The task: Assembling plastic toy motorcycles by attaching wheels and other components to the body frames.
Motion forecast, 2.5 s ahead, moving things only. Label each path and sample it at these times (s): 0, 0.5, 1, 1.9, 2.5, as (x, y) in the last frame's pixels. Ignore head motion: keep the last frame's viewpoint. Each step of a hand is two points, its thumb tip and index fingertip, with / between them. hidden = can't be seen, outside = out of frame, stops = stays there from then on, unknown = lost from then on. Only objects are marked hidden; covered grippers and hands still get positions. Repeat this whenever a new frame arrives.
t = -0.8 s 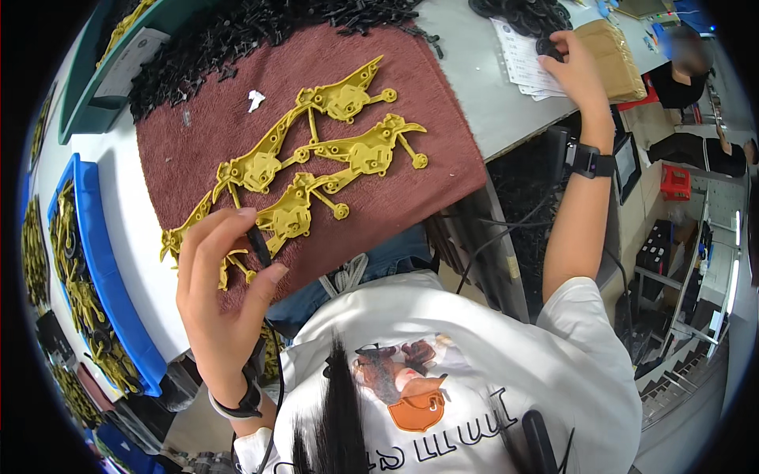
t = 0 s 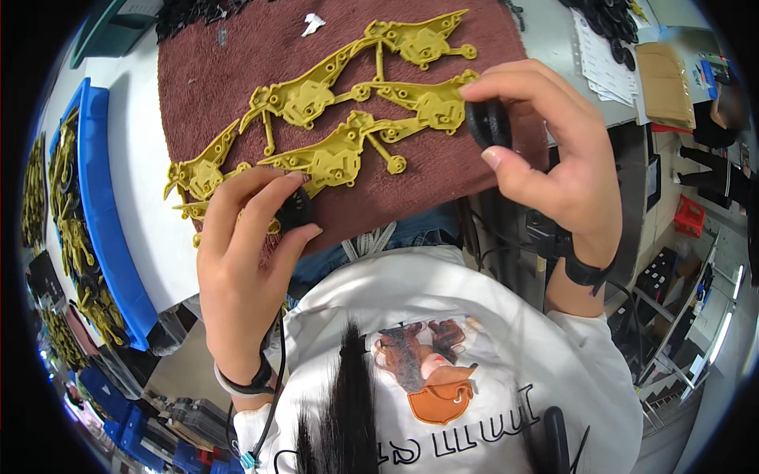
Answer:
black toy wheel: (479, 122) (397, 171) (370, 174) stops
black toy wheel: hidden hidden hidden (605, 70) (429, 131)
left hand: (303, 231)/(289, 181) (303, 222)/(288, 183) (305, 223)/(284, 182) (315, 209)/(305, 159) (338, 182)/(336, 130)
right hand: (502, 156)/(476, 96) (417, 195)/(387, 158) (505, 149)/(510, 104) (600, 80)/(609, 66) (442, 157)/(428, 111)

